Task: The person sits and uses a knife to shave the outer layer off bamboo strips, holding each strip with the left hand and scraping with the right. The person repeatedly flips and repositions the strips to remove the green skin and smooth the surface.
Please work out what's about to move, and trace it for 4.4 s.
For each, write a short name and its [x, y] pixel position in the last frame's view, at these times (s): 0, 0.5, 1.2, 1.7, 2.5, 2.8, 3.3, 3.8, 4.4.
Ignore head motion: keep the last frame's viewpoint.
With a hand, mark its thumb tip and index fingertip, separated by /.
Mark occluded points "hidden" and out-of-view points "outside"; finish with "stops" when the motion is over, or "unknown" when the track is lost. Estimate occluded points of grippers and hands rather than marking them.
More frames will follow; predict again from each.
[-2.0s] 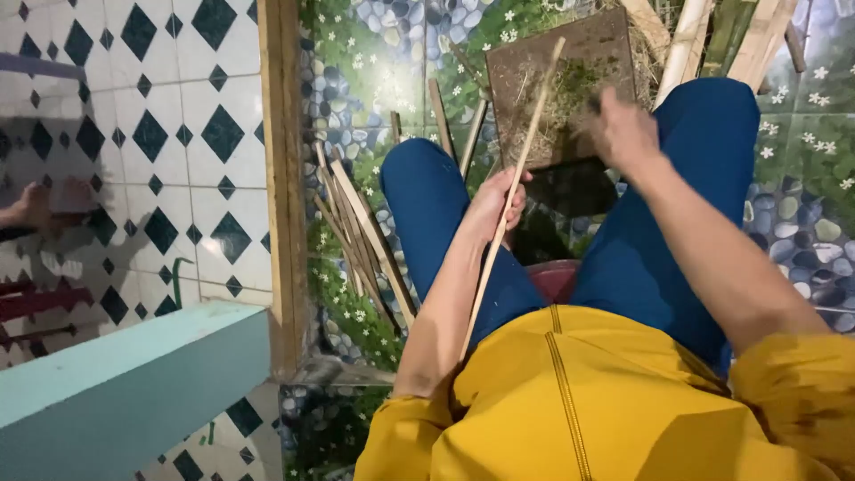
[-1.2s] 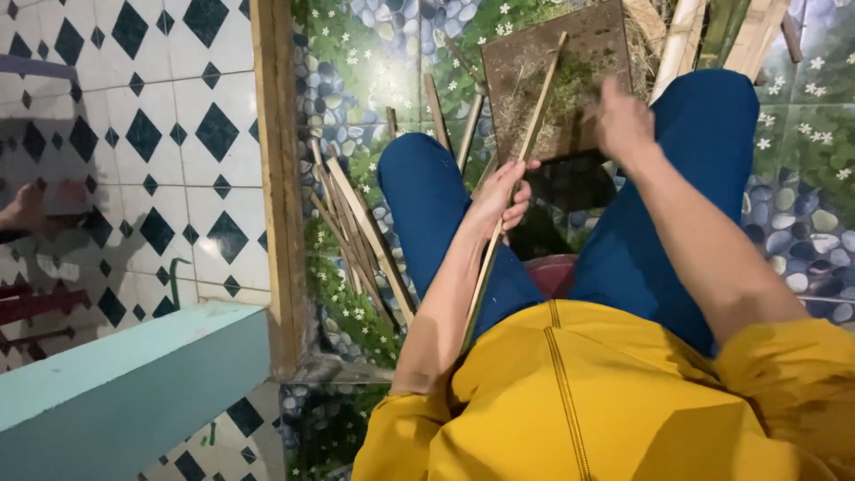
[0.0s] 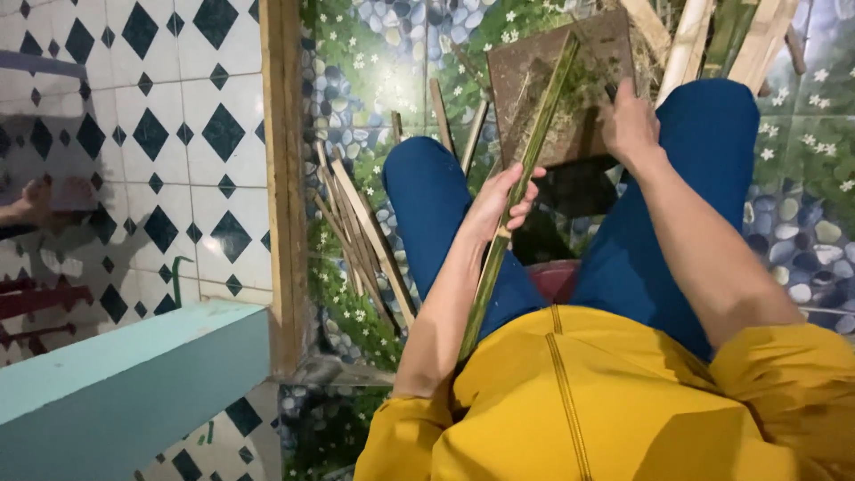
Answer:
green and pale bamboo strip: [518, 195] [534, 195] [523, 182] [519, 179] [528, 184] [525, 176] [522, 181] [521, 179] [512, 171]
dark-bladed knife: [601, 73] [617, 60] [548, 151] [536, 157] [538, 147] [532, 147] [529, 143] [531, 144] [526, 128]
left hand: [522, 163]/[543, 172] [535, 206]/[547, 210] [522, 197]/[530, 196] [518, 195]/[521, 191] [527, 203]/[529, 199] [522, 197]/[528, 195] [521, 197]/[526, 196] [520, 197]/[528, 199] [513, 192]/[520, 194]
right hand: [609, 105]/[620, 94] [585, 88]/[594, 93] [577, 176]/[580, 160] [570, 177]/[574, 169] [573, 170]/[573, 156] [573, 167]/[571, 157] [573, 167]/[569, 156] [575, 169]/[572, 160] [565, 152]/[561, 141]

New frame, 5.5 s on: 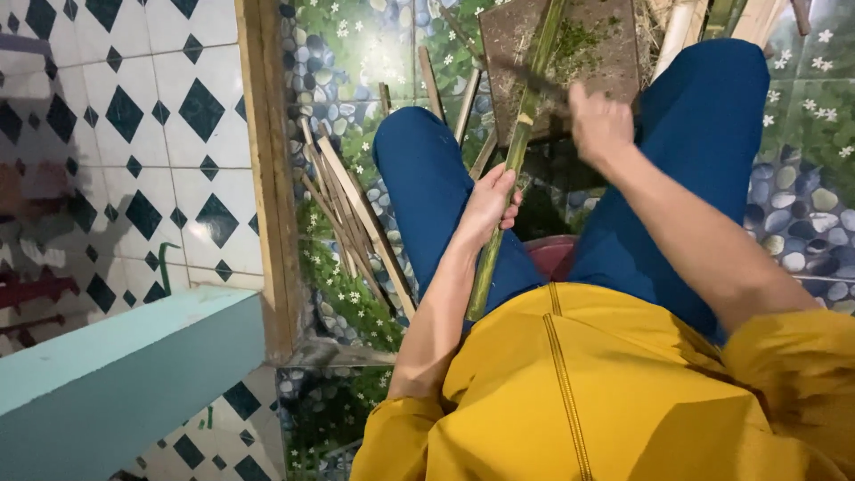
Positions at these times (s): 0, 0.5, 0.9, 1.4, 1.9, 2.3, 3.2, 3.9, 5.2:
green and pale bamboo strip: [516, 152] [518, 149] [518, 149] [518, 150] [518, 151] [519, 150] [518, 156] [511, 150] [530, 131]
dark-bladed knife: [544, 86] [552, 65] [564, 59] [556, 74] [554, 77] [561, 74] [532, 118] [511, 137] [538, 140]
left hand: [511, 172]/[507, 159] [511, 172]/[521, 165] [511, 163]/[522, 160] [511, 170]/[512, 155] [508, 171]/[512, 159] [508, 169]/[513, 158] [511, 178]/[527, 170] [504, 159]/[519, 170] [515, 181]/[520, 161]
right hand: [586, 114]/[581, 106] [599, 100]/[588, 87] [607, 102]/[600, 81] [602, 105]/[595, 93] [589, 116]/[588, 102] [594, 118]/[596, 102] [571, 144]/[574, 131] [550, 153]/[555, 148] [569, 164]/[571, 137]

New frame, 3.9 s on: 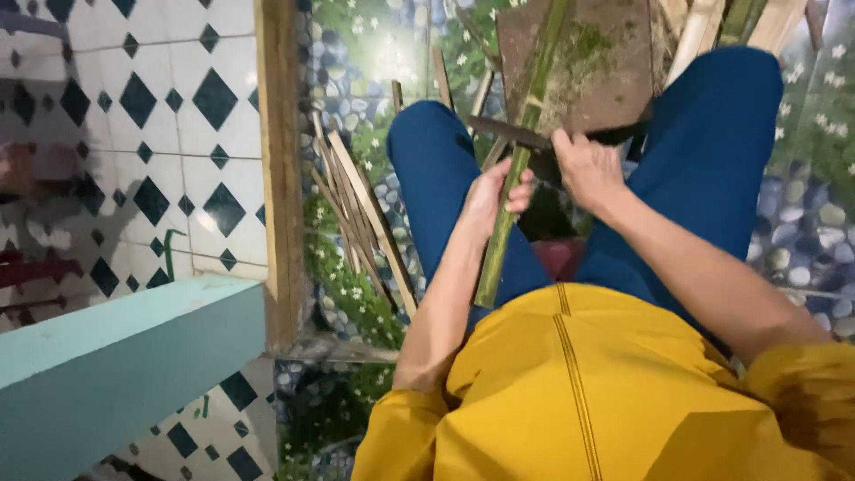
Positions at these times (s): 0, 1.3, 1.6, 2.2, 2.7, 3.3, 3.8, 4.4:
green and pale bamboo strip: [522, 148] [542, 131] [538, 142] [534, 147] [527, 154] [519, 153] [521, 159] [520, 166]
dark-bladed knife: [522, 136] [550, 140] [548, 129] [591, 76] [547, 148] [548, 124] [578, 74] [598, 47]
left hand: [515, 157]/[530, 169] [525, 180]/[531, 160] [526, 177]/[534, 163] [520, 190]/[524, 176] [514, 201]/[514, 183] [512, 198]/[509, 183] [511, 206]/[511, 191] [507, 220]/[517, 223]
right hand: [561, 153]/[565, 149] [579, 165]/[582, 138] [581, 158]/[589, 147] [610, 123]/[620, 110] [590, 167]/[590, 159] [593, 142]/[593, 134] [613, 107]/[612, 98] [635, 91]/[628, 70]

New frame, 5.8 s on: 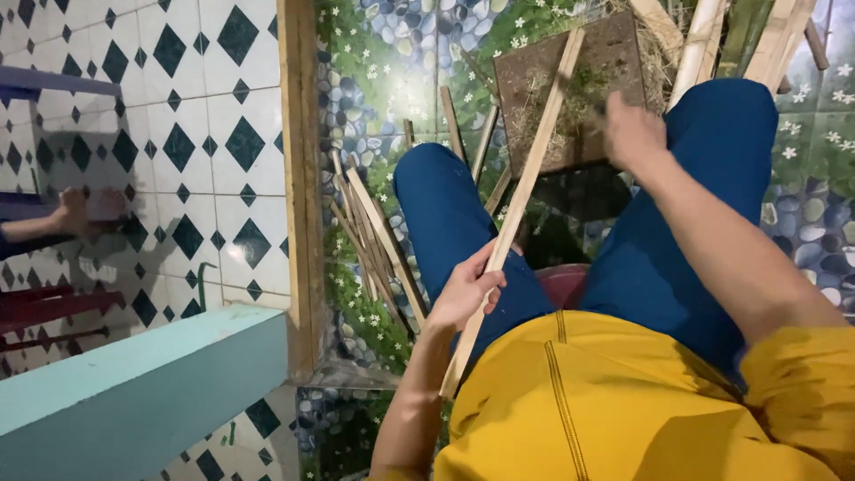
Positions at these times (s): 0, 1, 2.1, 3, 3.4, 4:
dark-bladed knife: [588, 104] [614, 51] [557, 135] [614, 56] [549, 170] [593, 100]
right hand: [611, 132]/[616, 114] [639, 99]/[644, 53] [608, 154]/[603, 151] [635, 95]/[638, 74] [588, 193]/[590, 182] [601, 134]/[611, 125]

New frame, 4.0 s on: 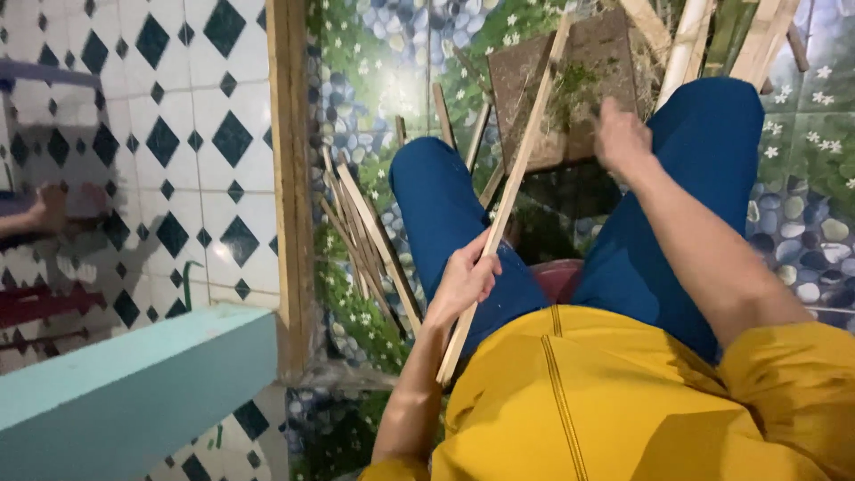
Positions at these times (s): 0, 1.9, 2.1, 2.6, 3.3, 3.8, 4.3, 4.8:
green and pale bamboo strip: [508, 198] [558, 162] [559, 154] [520, 161] [526, 174] stops
dark-bladed knife: [584, 99] [596, 95] [586, 98] [547, 144] [552, 136] [566, 116] [562, 127] [565, 105]
left hand: [491, 258]/[496, 231] [553, 137]/[526, 107] [557, 179]/[561, 168] [521, 174]/[524, 166] [516, 193]/[522, 188] [512, 193]/[531, 192] [517, 188]/[540, 196] [516, 187]/[538, 190]
right hand: [592, 133]/[602, 124] [557, 150]/[573, 146] [571, 140]/[583, 141] [577, 164]/[584, 144] [588, 158]/[593, 146] [595, 144]/[601, 132] [589, 152]/[592, 141] [590, 141]/[592, 130]

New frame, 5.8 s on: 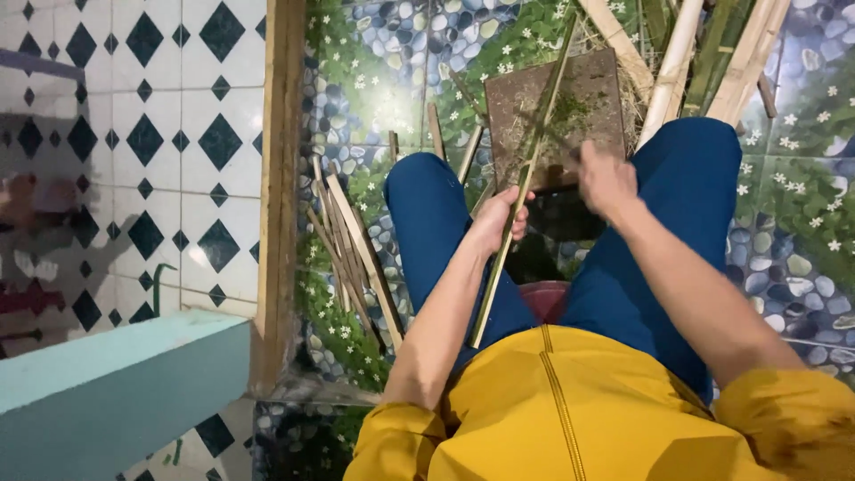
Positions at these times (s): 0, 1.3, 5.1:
dark-bladed knife: [561, 142] [550, 166] hidden
left hand: [515, 186]/[529, 192] [523, 185]/[534, 188] [454, 328]/[458, 328]
right hand: [585, 171]/[589, 163] [579, 191]/[583, 180] unknown

